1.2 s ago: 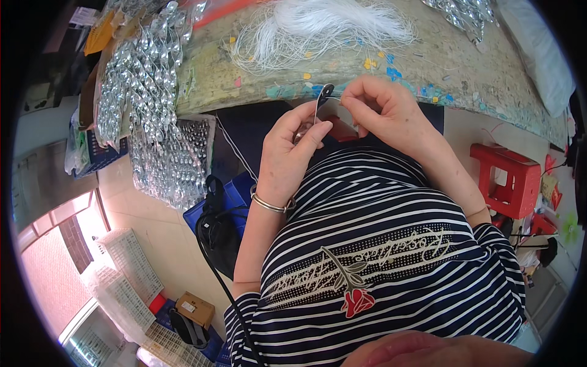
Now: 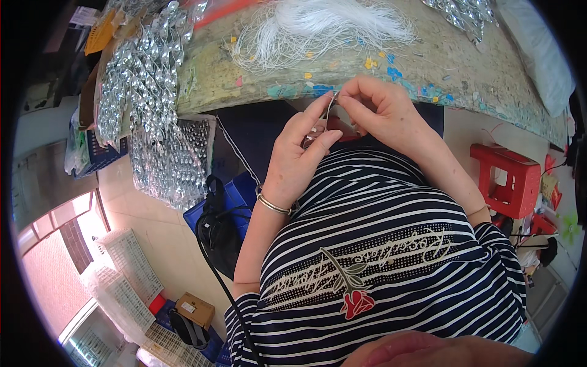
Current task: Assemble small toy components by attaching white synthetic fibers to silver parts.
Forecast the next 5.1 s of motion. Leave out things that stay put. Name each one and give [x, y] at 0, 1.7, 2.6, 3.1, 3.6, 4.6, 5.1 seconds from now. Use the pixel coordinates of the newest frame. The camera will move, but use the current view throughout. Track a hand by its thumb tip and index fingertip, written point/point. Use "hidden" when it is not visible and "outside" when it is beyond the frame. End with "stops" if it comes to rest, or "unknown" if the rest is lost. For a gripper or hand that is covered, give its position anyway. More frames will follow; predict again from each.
twisted silver metal strip: [310, 137] [313, 134] [310, 137] [255, 184] [253, 188] stops
thin white string: [330, 104] [326, 112] [335, 119] [338, 117] [337, 122] [341, 103] [355, 95]
left hand: [336, 136]/[327, 98] [325, 142]/[327, 111] [324, 147]/[329, 117] [339, 130]/[341, 121] [321, 132]/[322, 127] [337, 114]/[341, 111] [329, 118]/[331, 114]
right hand: [343, 102]/[343, 104] [342, 104]/[340, 115] [344, 102]/[348, 110] [344, 105]/[345, 110] [359, 110]/[355, 105] [355, 101]/[351, 98] [384, 75]/[379, 74]

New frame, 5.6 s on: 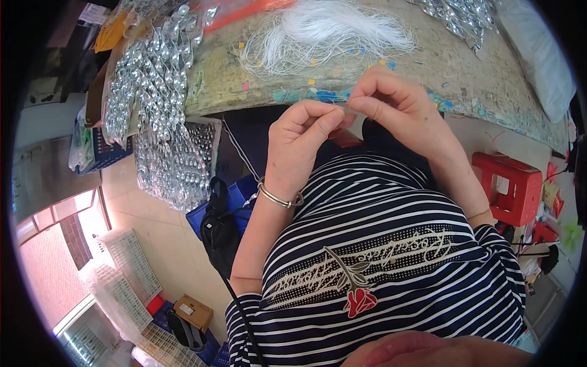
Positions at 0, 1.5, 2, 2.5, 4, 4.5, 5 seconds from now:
thin white string: [345, 106] [347, 116] [343, 120] [345, 118] [341, 119] [346, 116] [350, 112]
left hand: [335, 115]/[341, 114] [341, 130]/[345, 127] [341, 131]/[343, 128] [339, 128]/[344, 122] [337, 126]/[340, 125] [336, 128]/[341, 122] [326, 123]/[326, 118]
right hand: [360, 103]/[356, 105] [357, 106]/[350, 104] [352, 118]/[349, 116] [354, 113]/[352, 112] [351, 118]/[347, 119] [354, 107]/[354, 111] [376, 100]/[374, 109]

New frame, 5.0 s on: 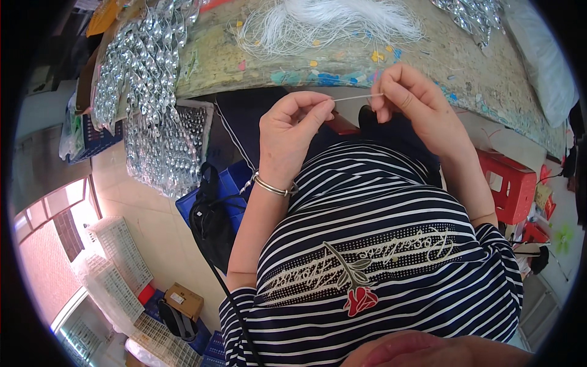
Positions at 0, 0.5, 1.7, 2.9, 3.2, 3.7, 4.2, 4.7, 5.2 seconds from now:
thin white string: [355, 97] [341, 98] [337, 99] [338, 101] [338, 102] stops
left hand: [329, 107]/[329, 102] [334, 108]/[336, 101] [336, 112]/[337, 107] [336, 112]/[338, 110] [337, 114]/[338, 109] [341, 118]/[340, 112] [341, 114]/[340, 107] stops
right hand: [385, 85]/[381, 96] [359, 106]/[351, 101] [356, 86]/[347, 89] [351, 108]/[351, 105] [351, 110]/[346, 107] [349, 109]/[349, 107] [352, 107]/[348, 105] [352, 108]/[347, 105] [351, 102]/[346, 102]

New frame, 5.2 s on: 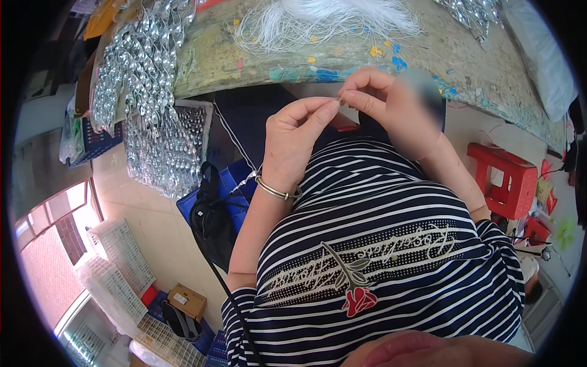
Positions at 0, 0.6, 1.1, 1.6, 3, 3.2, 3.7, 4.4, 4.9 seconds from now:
twisted silver metal strip: [249, 177] [251, 177] [247, 177] [239, 178] [204, 69] [164, 59] [157, 37] hidden hidden
thin white string: [340, 100] [340, 104] [352, 110] [345, 108] hidden hidden hidden hidden hidden
twisted silver metal strip: hidden hidden hidden hidden hidden outside outside outside [209, 41]
left hand: [335, 109]/[336, 101] [338, 111]/[338, 102] [341, 115]/[345, 110] [327, 116]/[332, 114] [207, 118]/[207, 108] [159, 99]/[154, 93] [154, 73]/[150, 60] [208, 50]/[196, 34] [190, 0]/outside
right hand: [350, 97]/[345, 97] [349, 100]/[344, 100] [365, 83]/[360, 90] [372, 83]/[374, 91] [402, 13]/[391, 15] [417, 18]/[407, 18] outside [443, 7]/[426, 0] [361, 56]/[349, 52]

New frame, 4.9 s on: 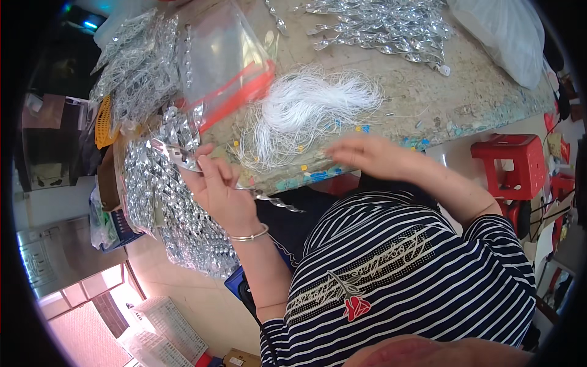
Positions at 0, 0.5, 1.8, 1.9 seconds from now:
twisted silver metal strip: [225, 181] [289, 188] [304, 192] [305, 194]
left hand: [199, 159]/[188, 142] [294, 185]/[300, 175] [320, 194]/[312, 176] [322, 196]/[313, 175]
right hand: [338, 158]/[329, 151] [338, 60]/[342, 57] [331, 183]/[335, 184] [330, 182]/[334, 183]

